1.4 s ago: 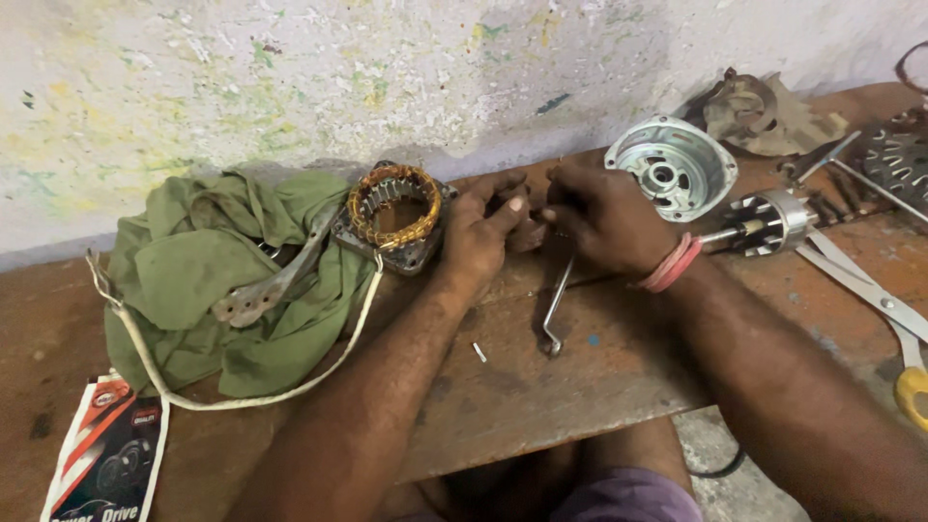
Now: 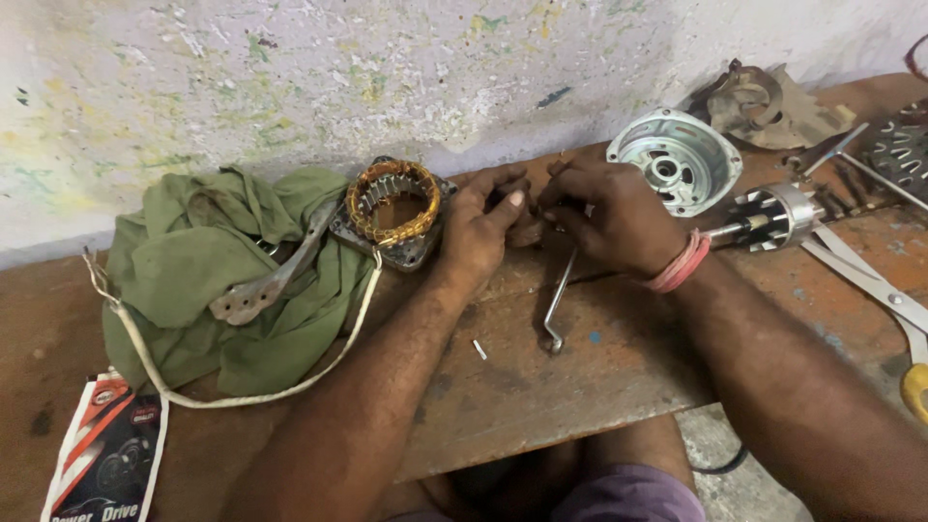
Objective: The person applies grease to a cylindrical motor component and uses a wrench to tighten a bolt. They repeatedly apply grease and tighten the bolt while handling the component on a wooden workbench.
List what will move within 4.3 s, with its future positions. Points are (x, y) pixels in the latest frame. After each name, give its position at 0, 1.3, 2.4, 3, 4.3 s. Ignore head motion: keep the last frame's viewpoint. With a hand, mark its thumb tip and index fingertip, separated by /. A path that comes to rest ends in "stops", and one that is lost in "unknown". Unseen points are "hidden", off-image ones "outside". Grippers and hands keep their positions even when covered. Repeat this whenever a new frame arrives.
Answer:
silver offset ring wrench: (558, 296) (558, 296) (558, 296) (558, 296) (577, 273)
left hand: (523, 197)/(524, 172) (527, 194)/(526, 169) (526, 196)/(527, 173) (525, 196)/(524, 170) (521, 194)/(510, 154)
right hand: (551, 215)/(548, 199) (551, 208)/(557, 191) (534, 203)/(555, 193) (539, 205)/(557, 191) (567, 244)/(592, 250)

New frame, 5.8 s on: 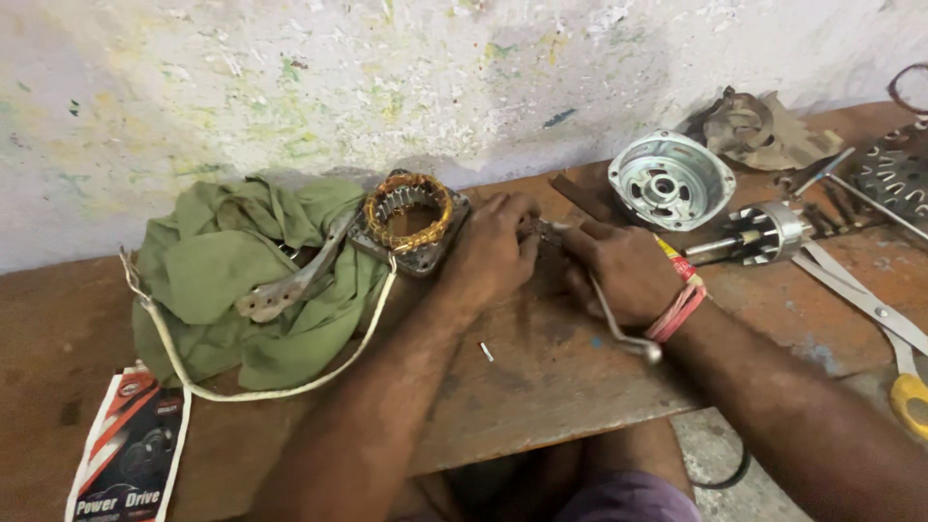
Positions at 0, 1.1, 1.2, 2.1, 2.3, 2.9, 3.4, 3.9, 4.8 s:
silver offset ring wrench: (599, 294) (593, 158) (576, 176) (674, 246) (630, 262) (594, 300) (570, 159) (593, 165) (656, 133)
small dark cylindrical motor component: (528, 229) (523, 222) (520, 219) (518, 213) (537, 237) stops
left hand: (529, 235)/(533, 209) (543, 234)/(536, 183) (549, 213)/(520, 135) (541, 203)/(529, 178) (541, 243)/(551, 207) (513, 243)/(532, 217) (523, 247)/(533, 218) (523, 244)/(537, 213) (532, 251)/(538, 210)
right hand: (575, 272)/(561, 241) (586, 206)/(590, 222) (578, 223)/(567, 186) (603, 214)/(591, 234) (581, 243)/(587, 250) (573, 288)/(567, 265) (552, 174)/(551, 193) (558, 208)/(555, 207) (606, 180)/(605, 195)

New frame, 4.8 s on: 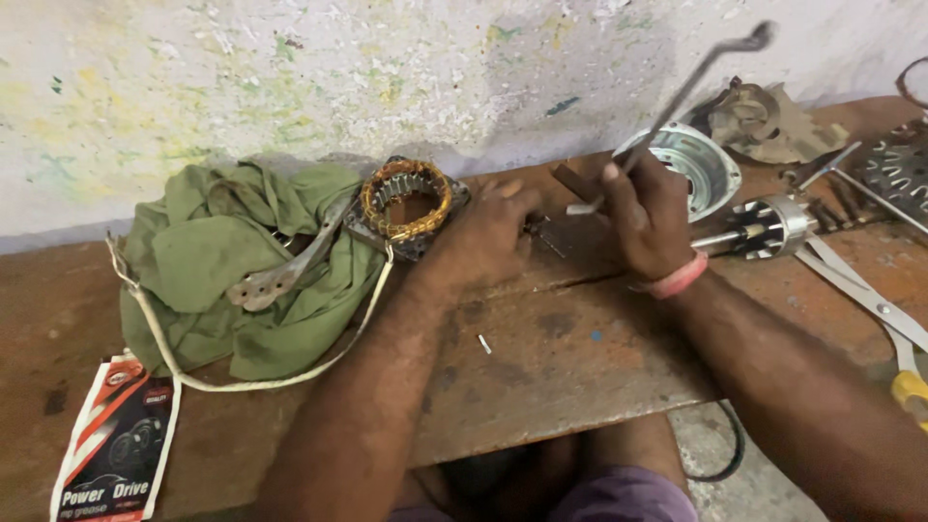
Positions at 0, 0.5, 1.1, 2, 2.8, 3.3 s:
silver offset ring wrench: (663, 119) (659, 127) (660, 135) (646, 155) (629, 211) (572, 297)
right hand: (608, 168)/(607, 184) (605, 178)/(611, 192) (599, 186)/(606, 194) (595, 193)/(600, 196) (580, 233)/(588, 236) (568, 276)/(563, 261)

